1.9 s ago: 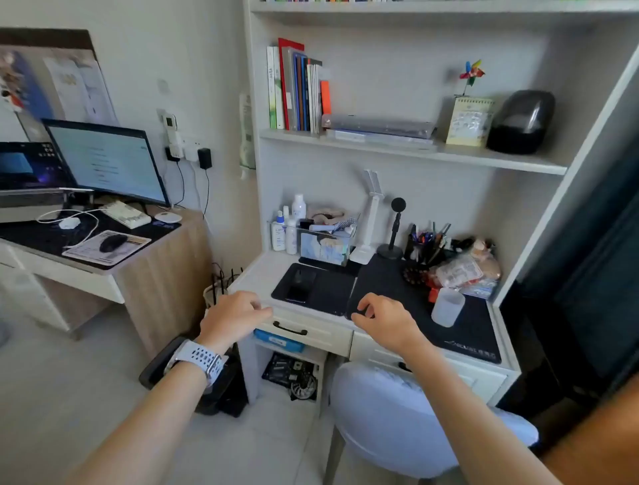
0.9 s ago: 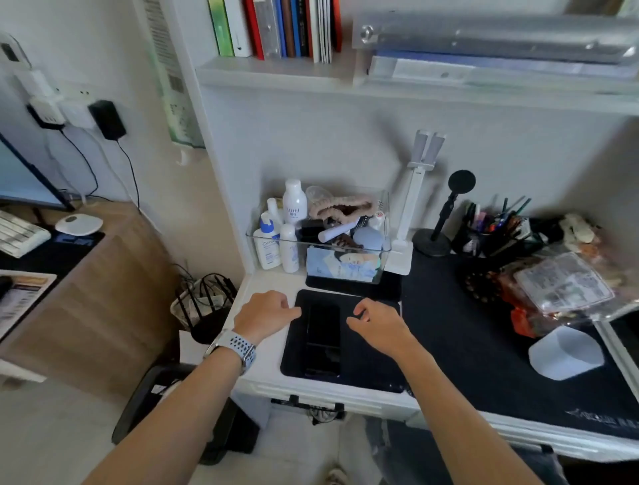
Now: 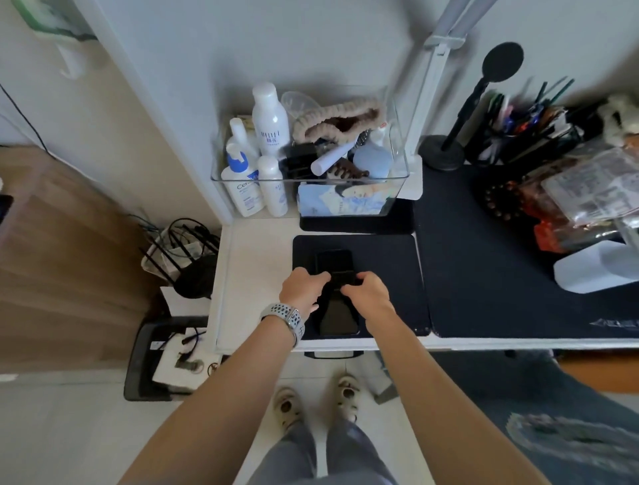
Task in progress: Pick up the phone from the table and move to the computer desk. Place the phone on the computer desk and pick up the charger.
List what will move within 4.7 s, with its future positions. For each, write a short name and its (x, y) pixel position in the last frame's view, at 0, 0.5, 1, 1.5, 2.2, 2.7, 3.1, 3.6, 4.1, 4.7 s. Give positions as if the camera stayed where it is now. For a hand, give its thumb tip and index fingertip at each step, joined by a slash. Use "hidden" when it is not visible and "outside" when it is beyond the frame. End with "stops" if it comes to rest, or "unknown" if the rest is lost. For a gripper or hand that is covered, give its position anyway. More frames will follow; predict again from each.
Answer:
black smartphone: (336, 292) (336, 218) (288, 83) outside hidden hidden hidden hidden outside outside
left hand: (326, 275)/(319, 283) (322, 193)/(331, 198) (265, 46)/(270, 68) outside unknown
right hand: (343, 287)/(352, 279) (341, 208)/(336, 197) (305, 76)/(288, 56) (37, 65)/outside unknown

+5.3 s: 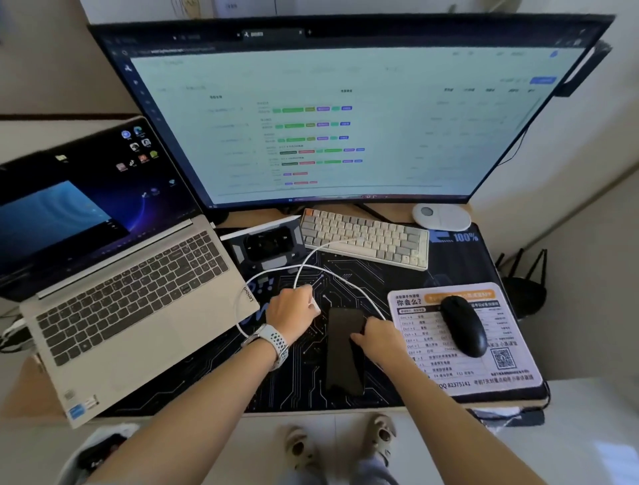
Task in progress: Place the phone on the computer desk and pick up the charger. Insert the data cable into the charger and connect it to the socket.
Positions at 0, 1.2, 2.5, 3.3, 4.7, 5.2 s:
white USB charger: (312, 305) (319, 204) (469, 45) (330, 161) (408, 275) (389, 235)
white data cable: (285, 267) (285, 267) (285, 267) (285, 267) (285, 267) (316, 262)
left hand: (305, 303)/(305, 306) (332, 219)/(313, 177) (471, 46)/outside (358, 182)/(335, 136) (423, 302)/(411, 260) (407, 264)/(400, 214)
right hand: (351, 333)/(367, 331) (336, 226)/(337, 178) (452, 58)/outside (381, 146)/(369, 138) (413, 383)/(396, 382) (408, 264)/(398, 259)

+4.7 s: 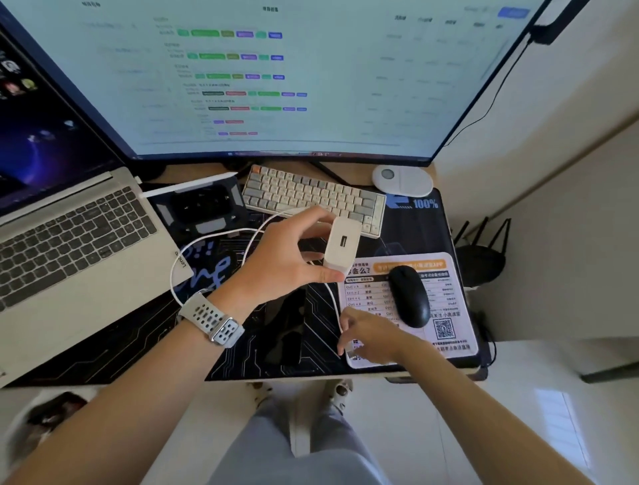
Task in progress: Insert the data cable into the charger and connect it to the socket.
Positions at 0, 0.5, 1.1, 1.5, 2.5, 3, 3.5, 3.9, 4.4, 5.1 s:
white USB charger: (341, 246) (317, 197) (198, 82) (144, 44) (72, 11) (94, 13) (121, 35) (125, 32) hidden outside
white data cable: (225, 233) (203, 233) (108, 165) outside hidden (87, 206) (153, 201) (169, 203) outside outside
left hand: (346, 278)/(339, 230) (326, 235)/(317, 174) (229, 125)/(176, 31) (178, 91)/outside (125, 80)/outside (102, 62)/outside (135, 79)/outside (155, 65)/outside unknown
right hand: (351, 353)/(334, 351) (339, 233)/(327, 228) outside outside unknown

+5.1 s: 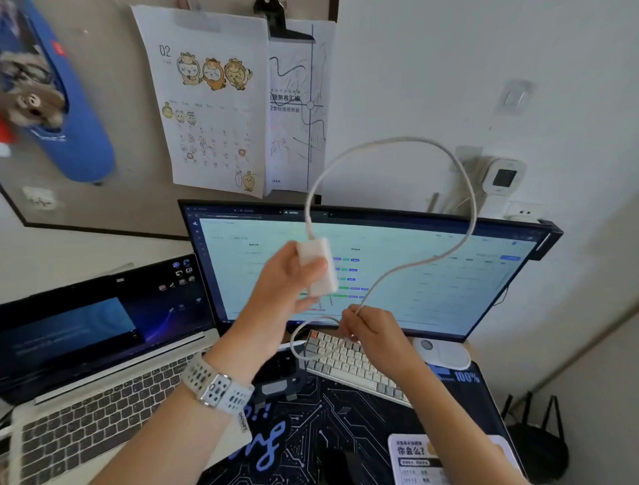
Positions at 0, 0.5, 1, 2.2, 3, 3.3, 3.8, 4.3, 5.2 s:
white USB charger: (318, 266) (331, 275) (280, 209) (353, 311) (463, 259) (526, 236) (634, 176) (562, 201) (537, 210)
white data cable: (444, 255) (338, 214) (305, 191) (338, 379) (417, 366) (465, 379) (578, 293) (595, 274) (581, 276)
left hand: (335, 268)/(329, 253) (341, 265)/(348, 264) (291, 200)/(279, 198) (363, 331)/(339, 297) (390, 344)/(372, 330) (400, 340)/(387, 328) (474, 283)/(471, 289) (544, 273)/(545, 281) (545, 274)/(549, 280)
right hand: (344, 309)/(344, 337) (345, 304)/(350, 329) (370, 323)/(381, 345) (368, 304)/(368, 280) (463, 264)/(437, 246) (542, 233)/(549, 215) (624, 185)/outside (562, 191)/(569, 196) (529, 199)/(542, 202)

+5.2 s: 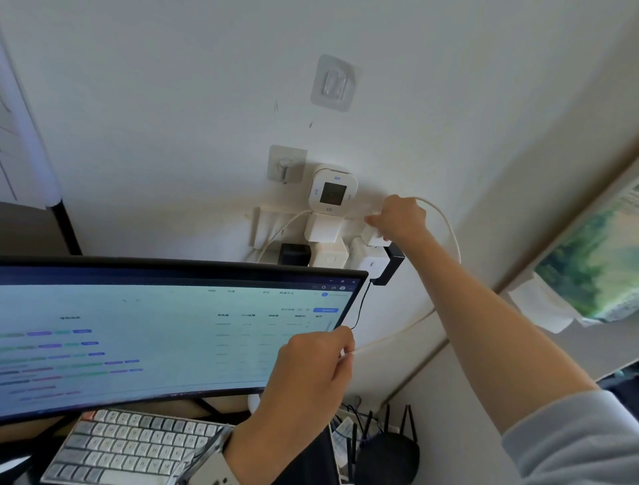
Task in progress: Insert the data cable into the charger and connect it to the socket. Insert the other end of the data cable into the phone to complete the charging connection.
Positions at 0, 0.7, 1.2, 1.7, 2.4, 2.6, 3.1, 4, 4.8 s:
white data cable: (404, 329) (397, 327) (375, 318) (329, 333) (244, 383) (208, 398) (288, 438) outside outside
left hand: (353, 344)/(356, 353) (347, 330)/(348, 339) (306, 343)/(307, 352) (276, 357)/(278, 365) outside outside outside outside (84, 465)/outside
right hand: (368, 218)/(381, 222) (369, 223)/(380, 222) (363, 214)/(375, 223) (364, 301)/(355, 333) (229, 375)/(201, 405) (225, 365)/(180, 393) outside outside outside

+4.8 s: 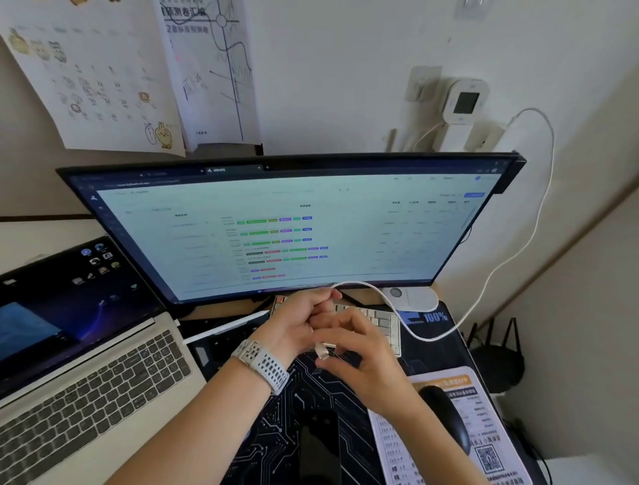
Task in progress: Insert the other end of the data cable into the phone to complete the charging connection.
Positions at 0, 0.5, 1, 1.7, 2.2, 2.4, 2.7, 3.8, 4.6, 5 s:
black smartphone: (319, 449) (319, 449) (319, 449) (319, 449) (356, 399) (352, 354) (290, 267) (253, 266) (282, 231) (282, 193)
white data cable: (469, 312) (457, 316) (446, 317) (478, 290) (490, 278) (506, 286) (526, 289) (546, 293) (532, 286) (494, 272)
left hand: (332, 291)/(338, 297) (342, 339)/(337, 340) (323, 344)/(333, 368) (347, 449)/(308, 407) (336, 368)/(316, 365) (306, 285)/(318, 305) (276, 226)/(309, 240) (249, 208)/(244, 224) (260, 167)/(244, 164) (234, 146)/(300, 137)
right hand: (316, 357)/(307, 336) (315, 354)/(309, 352) (323, 394)/(315, 388) (350, 373)/(343, 370) (366, 348)/(357, 346) (384, 290)/(380, 300) (369, 250)/(349, 254) (347, 269)/(374, 306) (348, 282)/(346, 305) (318, 291)/(309, 321)

